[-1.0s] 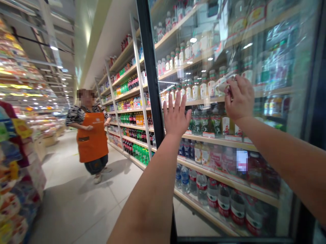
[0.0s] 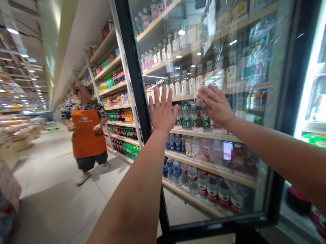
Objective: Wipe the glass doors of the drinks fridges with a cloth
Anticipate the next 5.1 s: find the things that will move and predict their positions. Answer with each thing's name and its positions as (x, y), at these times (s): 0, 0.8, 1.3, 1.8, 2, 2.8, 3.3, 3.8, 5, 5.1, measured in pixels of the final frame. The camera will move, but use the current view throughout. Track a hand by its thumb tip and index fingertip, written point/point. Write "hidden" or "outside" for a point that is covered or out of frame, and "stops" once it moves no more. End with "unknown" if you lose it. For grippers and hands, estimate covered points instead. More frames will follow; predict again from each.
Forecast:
crumpled white cloth: (202, 98) (196, 103) (199, 94) (204, 93) (202, 101) (200, 95) (198, 93) (196, 106) (197, 110) (202, 98)
right hand: (209, 97)/(200, 89) (200, 105)/(191, 100) (202, 102)/(192, 96) (209, 100)/(201, 92) (205, 107)/(195, 102) (202, 103)/(193, 97) (200, 102)/(190, 94) (200, 110)/(190, 105) (200, 114)/(191, 110) (203, 108)/(195, 102)

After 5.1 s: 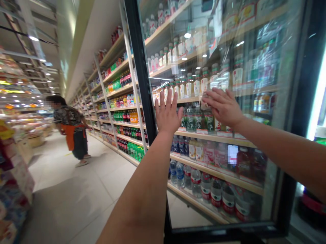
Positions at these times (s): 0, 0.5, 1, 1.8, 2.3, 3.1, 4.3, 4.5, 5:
crumpled white cloth: (206, 101) (205, 106) (205, 115) (209, 112) (209, 112) (209, 113) (190, 92) (176, 132) (176, 117)
right hand: (208, 111)/(200, 104) (210, 113)/(202, 105) (208, 119)/(200, 114) (211, 118)/(203, 111) (212, 119)/(205, 110) (212, 120)/(205, 111) (187, 110)/(179, 104) (178, 130)/(171, 129) (179, 126)/(171, 122)

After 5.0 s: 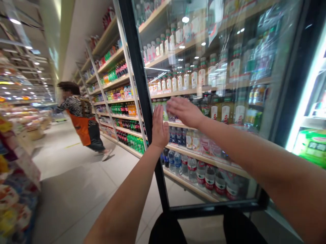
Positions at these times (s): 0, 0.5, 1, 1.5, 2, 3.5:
crumpled white cloth: (172, 108) (181, 113) (188, 105) (179, 104) (170, 78) (197, 116)
left hand: (167, 123)/(163, 106) (190, 128)/(192, 115) (189, 113)/(192, 102) (186, 116)/(185, 101) (184, 100)/(181, 83) (198, 108)/(193, 95)
right hand: (175, 117)/(167, 113) (207, 100)/(206, 83) (227, 102)/(230, 88) (228, 103)/(230, 88) (229, 103)/(232, 87) (231, 100)/(234, 86)

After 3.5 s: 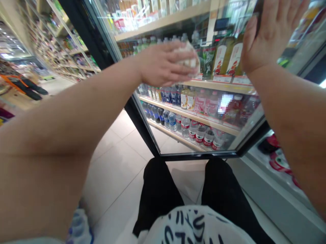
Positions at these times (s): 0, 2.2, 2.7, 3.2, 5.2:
crumpled white cloth: (186, 58) hidden hidden outside hidden
right hand: (251, 19)/outside outside outside outside unknown

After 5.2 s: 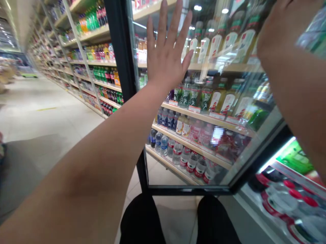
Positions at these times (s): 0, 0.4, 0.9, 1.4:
crumpled white cloth: hidden (273, 10) (239, 33) (238, 23)
left hand: (195, 48)/(192, 11) (192, 54)/(191, 12) (190, 53)/(190, 19) (185, 53)/(189, 18)
right hand: outside (259, 40)/outside (235, 48)/(239, 17) (224, 54)/(225, 23)

